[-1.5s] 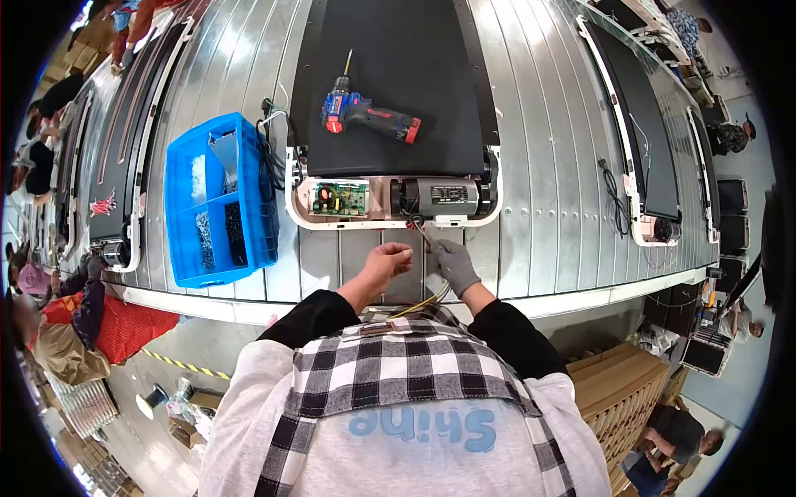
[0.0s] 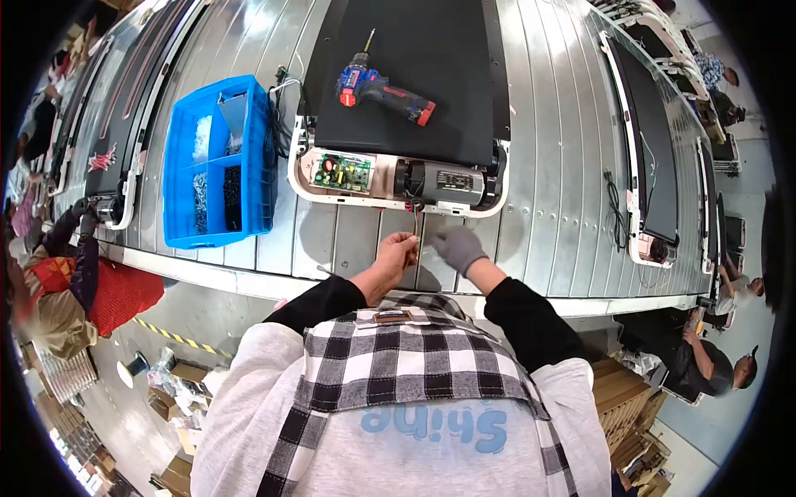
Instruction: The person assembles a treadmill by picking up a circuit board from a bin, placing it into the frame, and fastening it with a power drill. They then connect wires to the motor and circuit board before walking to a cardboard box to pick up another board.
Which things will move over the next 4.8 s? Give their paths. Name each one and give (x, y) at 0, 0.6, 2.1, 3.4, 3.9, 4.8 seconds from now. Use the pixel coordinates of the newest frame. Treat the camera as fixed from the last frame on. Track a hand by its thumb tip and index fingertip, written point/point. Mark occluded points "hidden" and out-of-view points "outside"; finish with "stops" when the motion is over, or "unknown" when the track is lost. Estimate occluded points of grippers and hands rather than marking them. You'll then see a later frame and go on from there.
blue and red cordless drill: (376, 89) (376, 89) (372, 89) (450, 234) (433, 243) (422, 235)
bundle of colored motor wires: (417, 236) (393, 202) (347, 205) stops
left hand: (417, 236)/(417, 239) (391, 211)/(391, 207) (388, 202)/(389, 201) stops
right hand: (426, 243)/(431, 242) (424, 200)/(427, 194) (379, 102)/(385, 77) (444, 266)/(453, 261) (428, 267)/(442, 245) (429, 252)/(440, 230)

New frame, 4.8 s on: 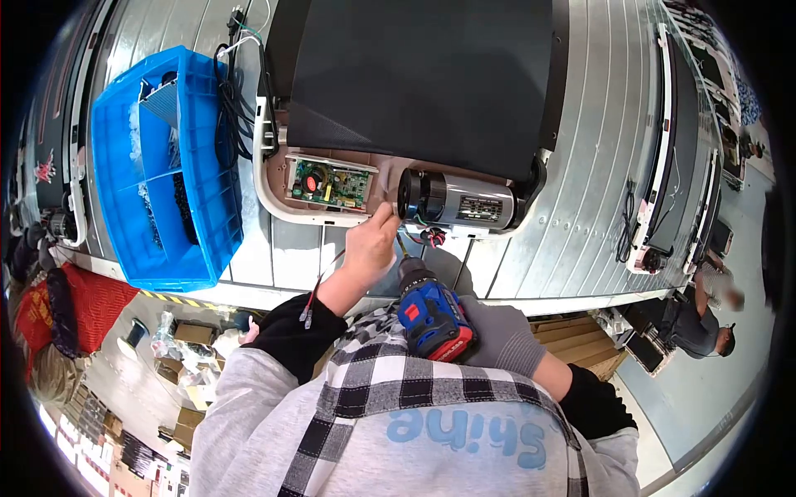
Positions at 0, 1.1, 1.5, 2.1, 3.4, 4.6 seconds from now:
blue and red cordless drill: (438, 321) (453, 309) (441, 267) (517, 330) (363, 434) (254, 319)
bundle of colored motor wires: (340, 255) (337, 259) (373, 239) (356, 258) (358, 287) (358, 287)
left hand: (386, 235)/(393, 229) (384, 231)/(389, 230) (367, 242)/(365, 242) (348, 264)/(340, 250) (219, 297)/(201, 287) (199, 252)/(205, 241)
right hand: (445, 358)/(458, 313) (474, 334)/(482, 299) (403, 243)/(395, 222) (533, 320)/(522, 311) (348, 442)/(347, 430) (263, 377)/(261, 336)

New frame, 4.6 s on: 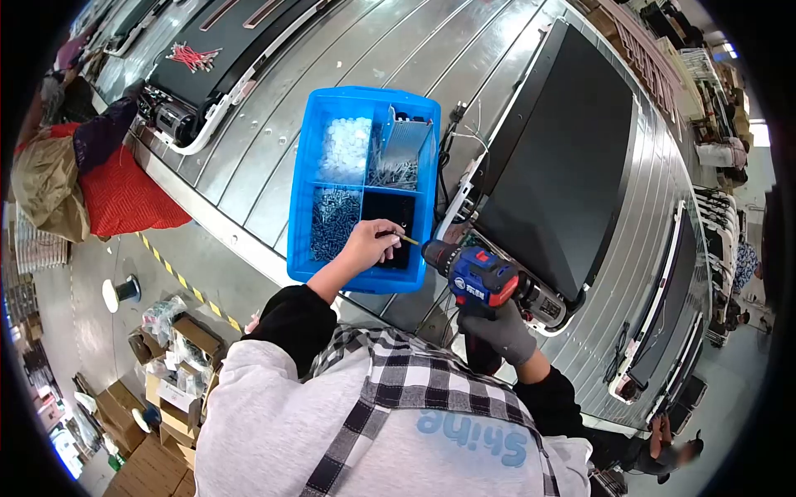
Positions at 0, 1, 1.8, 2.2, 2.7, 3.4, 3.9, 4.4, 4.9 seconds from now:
blue and red cordless drill: (479, 281) (512, 348) (543, 405) (545, 402) (548, 370) (526, 333) (525, 322) (521, 321) (551, 386)
left hand: (394, 237)/(400, 233) (414, 270)/(421, 278) (485, 317)/(489, 325) (492, 317)/(495, 324) (476, 265)/(471, 252) (474, 259)/(478, 245) (475, 259)/(479, 245) (475, 258)/(478, 244) (470, 325)/(475, 322)
right hand: (464, 322)/(462, 299) (494, 387)/(495, 357) (520, 426)/(528, 409) (523, 419)/(529, 402) (527, 389)/(532, 373) (515, 361)/(518, 352) (518, 348)/(525, 341) (528, 340)/(535, 327) (536, 402)/(538, 392)

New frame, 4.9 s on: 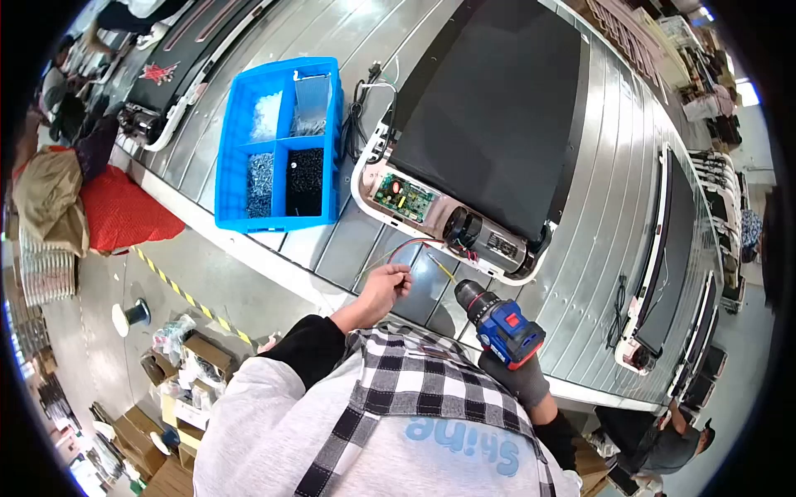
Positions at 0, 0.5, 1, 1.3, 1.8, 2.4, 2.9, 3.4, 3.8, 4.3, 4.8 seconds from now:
blue and red cordless drill: (505, 332) (516, 368) (440, 361) (430, 351) (461, 329) (425, 193) (415, 167) (413, 174) (472, 287) (506, 324) (492, 264)
left hand: (400, 270)/(407, 267) (384, 307)/(396, 309) (321, 256)/(330, 277) (319, 230)/(327, 252) (354, 213)/(347, 242) (359, 242)/(368, 241) (363, 227)/(369, 235) (357, 219)/(361, 223) (371, 216)/(377, 222) (398, 229)/(404, 237) (393, 239)/(402, 240)
right hand: (489, 356)/(485, 339) (494, 395)/(495, 377) (419, 387)/(411, 369) (397, 380)/(396, 355) (432, 356)/(426, 331) (419, 227)/(429, 221) (410, 193)/(422, 191) (414, 202)/(430, 197) (448, 330)/(447, 300) (476, 363)/(478, 331) (480, 298)/(486, 287)

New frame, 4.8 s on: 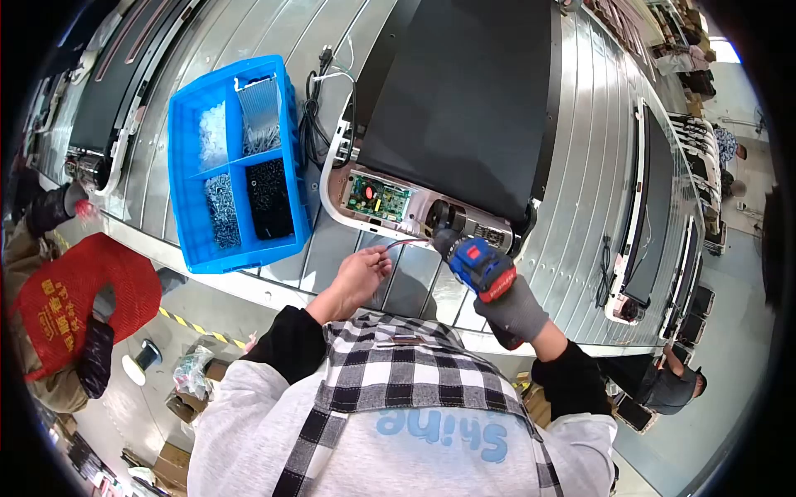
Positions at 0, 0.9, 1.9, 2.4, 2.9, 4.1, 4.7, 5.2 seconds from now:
blue and red cordless drill: (483, 270) (464, 216) (534, 366) (472, 382) (381, 230) (441, 350) (511, 391) (545, 428)
blue divided parts bin: (236, 165) (236, 165) (236, 165) (236, 165) (236, 165) (232, 170) (313, 373) (426, 355)
left hand: (375, 249)/(384, 248) (361, 236)/(366, 238) (417, 309)/(428, 313) (367, 304)/(378, 313) (264, 220)/(266, 215) (243, 244)/(245, 248) (334, 426)/(330, 420) (405, 416)/(400, 409)
right hand: (474, 307)/(479, 293) (466, 246)/(470, 235) (515, 392)/(515, 376) (463, 399)/(465, 382) (387, 272)/(399, 264) (427, 377)/(430, 360) (501, 410)/(502, 401) (531, 439)/(535, 430)

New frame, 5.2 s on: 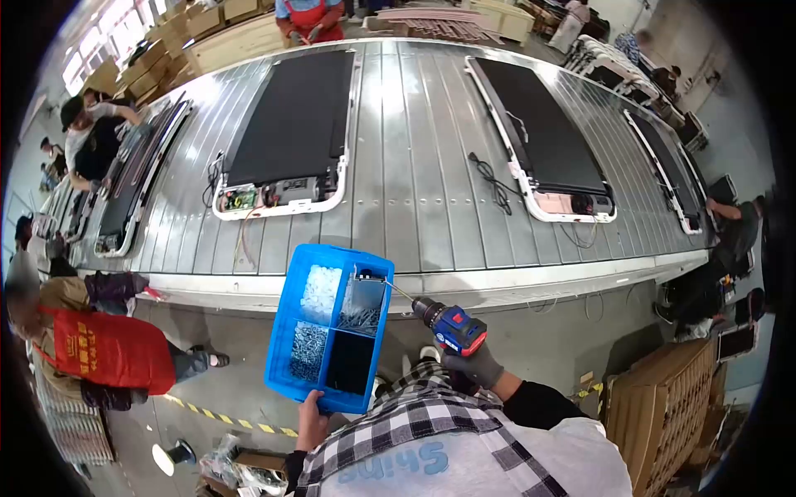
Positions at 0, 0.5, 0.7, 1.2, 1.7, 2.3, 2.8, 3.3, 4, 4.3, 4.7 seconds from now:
blue and red cordless drill: (456, 332) (600, 322) (607, 299) (608, 229) (629, 236) (632, 230) (637, 229) (605, 192) (509, 198) (521, 186) (540, 171)
blue divided parts bin: (331, 327) (451, 218) (474, 193) (468, 196) stops
green circuit board with metal backing: (366, 294) (366, 294) (366, 294) (481, 160) (468, 191) (475, 189) (559, 201) (550, 202) (550, 202) (550, 202) hidden
left hand: (324, 397)/(319, 391) (464, 265)/(466, 268) (504, 239)/(502, 252) (473, 143)/(462, 150) (461, 184)/(460, 189) (487, 188)/(472, 177) (555, 203)/(554, 188) (546, 211)/(543, 193) (470, 228)/(469, 225) (464, 226)/(465, 222) (470, 206)/(466, 204)
right hand: (446, 357)/(442, 341) (588, 340)/(588, 332) (599, 318)/(599, 311) (601, 243)/(603, 238) (615, 241)/(616, 238) (625, 241)/(625, 239) (630, 239)/(630, 235) (605, 210)/(601, 200) (526, 212)/(517, 211) (535, 203)/(517, 194) (553, 191)/(539, 184)

